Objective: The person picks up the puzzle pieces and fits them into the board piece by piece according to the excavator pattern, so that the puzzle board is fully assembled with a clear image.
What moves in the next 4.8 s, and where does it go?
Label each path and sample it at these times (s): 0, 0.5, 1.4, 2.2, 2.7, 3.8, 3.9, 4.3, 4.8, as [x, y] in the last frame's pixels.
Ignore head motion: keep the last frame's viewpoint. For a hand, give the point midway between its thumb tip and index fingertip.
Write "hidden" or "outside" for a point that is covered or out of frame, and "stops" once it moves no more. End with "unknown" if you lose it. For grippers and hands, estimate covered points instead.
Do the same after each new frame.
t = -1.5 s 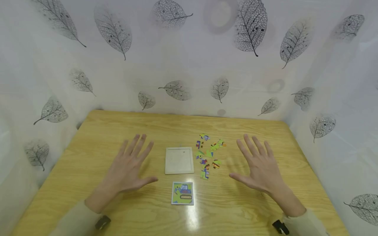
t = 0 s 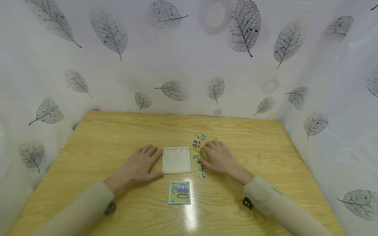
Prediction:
green puzzle piece with excavator arm joint: [197, 155] [197, 155] [196, 154] [196, 154] [195, 154] [177, 153] [175, 153] [170, 152] [168, 152]
right hand: [200, 156] [197, 155] [195, 156] [196, 156] [196, 154] [178, 150] [177, 150] [171, 150] [169, 150]

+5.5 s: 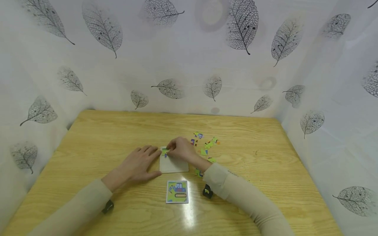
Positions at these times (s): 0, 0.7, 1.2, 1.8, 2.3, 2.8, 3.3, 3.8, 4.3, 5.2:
green puzzle piece with blue cab window: [198, 135] [198, 135] [198, 135] [198, 135] [198, 135] [198, 135] [198, 134] [199, 134] [202, 136] [193, 144]
right hand: [167, 152] [170, 150] [189, 148] [209, 145] [208, 141] [201, 137] [199, 135] [200, 135] [204, 135] [197, 144]

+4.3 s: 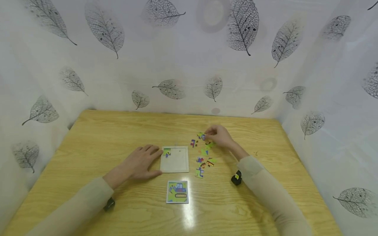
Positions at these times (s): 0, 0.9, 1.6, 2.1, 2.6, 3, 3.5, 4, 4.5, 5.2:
green puzzle piece with blue cab window: [202, 136] [194, 144] [176, 151] stops
right hand: [205, 136] [197, 144] [179, 150] [176, 149] [176, 149] [176, 151] [175, 151] [182, 148] [196, 144] [201, 166]

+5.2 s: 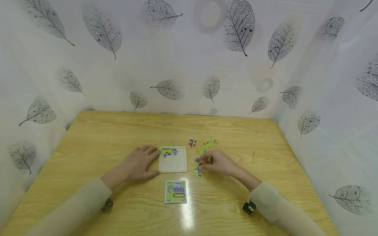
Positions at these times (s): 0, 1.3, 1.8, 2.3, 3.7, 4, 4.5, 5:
green corner puzzle piece with purple cab edge: [198, 172] [200, 178] [201, 178] [202, 176] [203, 174] [199, 171] [189, 159] [182, 153]
right hand: [199, 166] [202, 179] [201, 179] [200, 179] [203, 175] [199, 170] [190, 157] [183, 151]

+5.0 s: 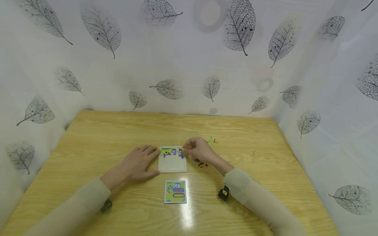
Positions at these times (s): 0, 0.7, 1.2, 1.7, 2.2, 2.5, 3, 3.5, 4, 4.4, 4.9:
right hand: [183, 151] [180, 150] [178, 152] [177, 153] [177, 153] [177, 153] [190, 145] [201, 146] [210, 150] stops

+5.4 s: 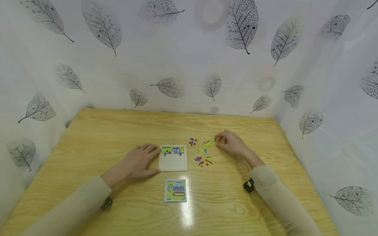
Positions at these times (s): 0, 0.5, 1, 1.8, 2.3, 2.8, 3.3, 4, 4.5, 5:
green puzzle piece with orange patch: [213, 139] [214, 139] [220, 144] [220, 147] [218, 147] [218, 146] [213, 147] [183, 154] [170, 157] [167, 157]
right hand: [215, 142] [216, 142] [219, 147] [219, 150] [218, 148] [219, 148] [215, 147] [187, 153] [173, 155] [169, 156]

